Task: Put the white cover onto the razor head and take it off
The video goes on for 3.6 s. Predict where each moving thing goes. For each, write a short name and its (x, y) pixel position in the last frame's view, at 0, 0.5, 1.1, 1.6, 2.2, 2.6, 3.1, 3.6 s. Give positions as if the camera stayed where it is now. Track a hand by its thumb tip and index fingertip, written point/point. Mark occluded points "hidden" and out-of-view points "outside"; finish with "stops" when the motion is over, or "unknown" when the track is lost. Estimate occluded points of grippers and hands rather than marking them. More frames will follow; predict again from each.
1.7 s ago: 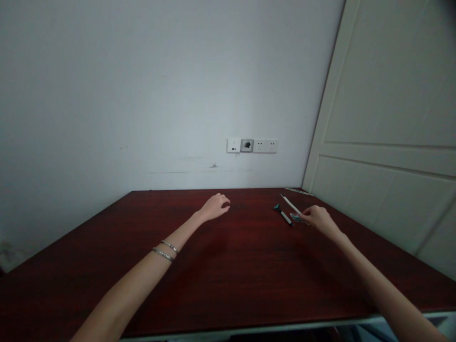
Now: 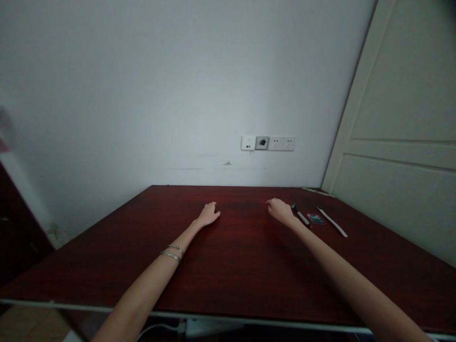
silver and black razor handle: (303, 219) (303, 219) (303, 219) (303, 219) (303, 219) (303, 219) (300, 213) (268, 192)
dark green razor head cartridge: (294, 206) (294, 206) (294, 206) (294, 206) (294, 206) (294, 206) (292, 207) (263, 180)
left hand: (220, 212)/(217, 204) (224, 214)/(219, 209) (223, 214)/(221, 210) (223, 214)/(221, 210) (223, 214)/(221, 210) (222, 214)/(221, 209) (222, 214)/(221, 210) (241, 201)/(241, 199)
right hand: (271, 205)/(266, 205) (252, 210)/(251, 209) (253, 212)/(251, 209) (253, 212)/(251, 209) (259, 205)/(256, 200) (299, 205)/(295, 202) (304, 219)/(302, 217) (268, 196)/(268, 193)

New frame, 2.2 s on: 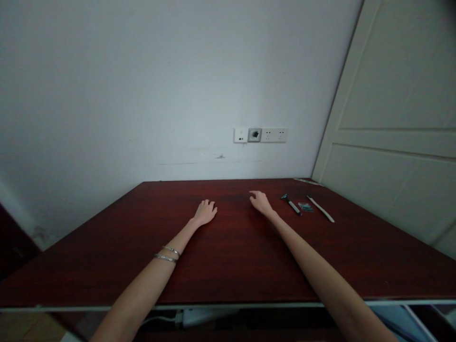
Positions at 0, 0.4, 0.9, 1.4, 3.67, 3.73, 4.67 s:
white toothbrush: (321, 209) (321, 209) (321, 209) (321, 209) hidden hidden (252, 186)
silver and black razor handle: (293, 205) (293, 205) (291, 203) (260, 183) (220, 217) stops
dark green razor head cartridge: (284, 197) (284, 197) (284, 197) (255, 172) (221, 205) (221, 205) hidden
left hand: (216, 207)/(215, 204) (216, 207)/(215, 203) (216, 207)/(214, 203) (234, 194)/(234, 192) (224, 212)/(218, 211) (225, 212)/(218, 211) (249, 180)/(245, 189)
right hand: (252, 197)/(249, 192) (290, 195)/(287, 192) (295, 208)/(293, 206) (260, 188)/(260, 184) unknown

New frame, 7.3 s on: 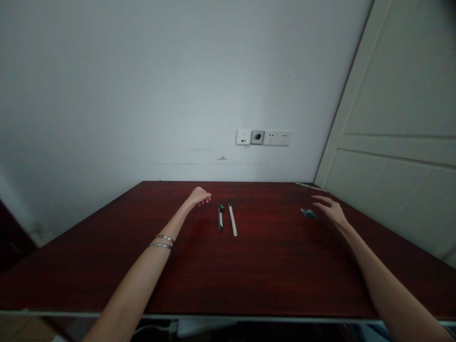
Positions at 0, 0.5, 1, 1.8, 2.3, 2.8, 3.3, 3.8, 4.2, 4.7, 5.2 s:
silver and black razor handle: (221, 219) (221, 219) (221, 219) (221, 219) (221, 219) (221, 219) (221, 219) (220, 219) (220, 212) (231, 197) (233, 199)
clear case with green razor blades: (308, 213) (309, 212) (266, 205) (243, 214) stops
dark green razor head cartridge: (222, 208) (222, 208) (222, 208) (222, 208) (222, 208) (222, 208) (222, 208) (221, 208) (222, 202) (236, 182) (240, 184)
left hand: (211, 195)/(211, 201) (209, 200)/(208, 205) (211, 202)/(210, 207) (212, 203)/(212, 209) (205, 202)/(203, 200) (207, 206)/(206, 202) (209, 203)/(208, 205) (221, 219)/(217, 219) (221, 211)/(218, 214) (233, 196)/(231, 201) (235, 198)/(234, 203)
right hand: (313, 201)/(311, 196) (306, 216)/(306, 203) (262, 210)/(263, 195) (239, 221)/(239, 204) (258, 204)/(259, 198) (263, 206)/(263, 203) (263, 207)/(263, 204) (263, 207)/(263, 204) (262, 202)/(262, 201) (237, 189)/(232, 197) (236, 193)/(230, 197)

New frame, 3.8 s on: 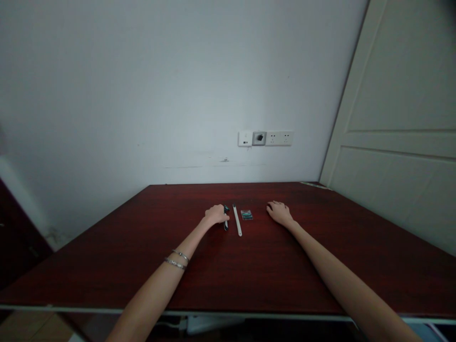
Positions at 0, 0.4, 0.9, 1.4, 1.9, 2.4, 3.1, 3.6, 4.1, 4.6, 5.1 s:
silver and black razor handle: (226, 219) (225, 213) (236, 198) (238, 200) (243, 201) (240, 203) (240, 212) stops
dark green razor head cartridge: (227, 209) (227, 203) (240, 183) (244, 185) (241, 184) (238, 189) (233, 197) (237, 196) stops
left hand: (227, 219)/(223, 220) (226, 212)/(223, 215) (238, 197)/(236, 201) (240, 199)/(239, 204) (230, 195)/(230, 203) (222, 190)/(224, 199) (226, 184)/(237, 188) (230, 186)/(243, 189) (233, 188)/(246, 190) stops
right hand: (268, 207)/(268, 204) (266, 202)/(266, 201) (241, 190)/(237, 198) (240, 194)/(235, 197) (242, 194)/(240, 199) (236, 199)/(239, 204) (238, 198)/(234, 210) (240, 197)/(237, 209) stops

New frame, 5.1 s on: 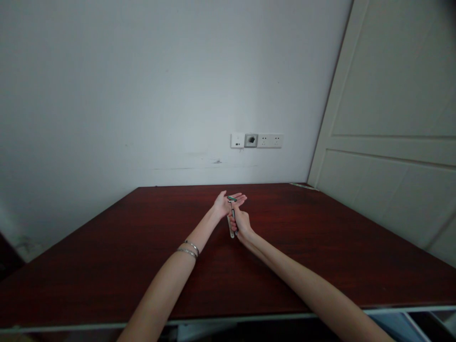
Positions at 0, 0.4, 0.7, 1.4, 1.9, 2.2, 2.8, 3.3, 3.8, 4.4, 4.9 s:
white toothbrush: (230, 226) (230, 226) (230, 226) (230, 226) (230, 226) (230, 226) (230, 226) (230, 226) (231, 230) (232, 208) (239, 188)
silver and black razor handle: (233, 215) (237, 214) (240, 210) (240, 210) (240, 210) (238, 207) (233, 204) (225, 202) (224, 199) (223, 197) (223, 203)
dark green razor head cartridge: (232, 199) (227, 201) (219, 206) (220, 215) (219, 218) (219, 218) (219, 218) (219, 218) (219, 218) (219, 218) hidden
left hand: (227, 192)/(240, 194) (224, 193)/(235, 195) (222, 203)/(227, 204) (220, 204)/(221, 207) (222, 209)/(222, 212) (218, 204)/(222, 205) (235, 216)/(237, 208) (231, 207)/(232, 205) (230, 203)/(230, 204) (228, 203)/(228, 201) (223, 210)/(224, 206)
right hand: (232, 202)/(232, 214) (235, 199)/(234, 212) (238, 195)/(234, 207) (238, 195)/(233, 207) (238, 196)/(233, 207) (237, 196)/(232, 203) (231, 202)/(231, 200) (238, 196)/(239, 192) (229, 220)/(229, 217) (234, 211)/(230, 205) (252, 195)/(238, 184)

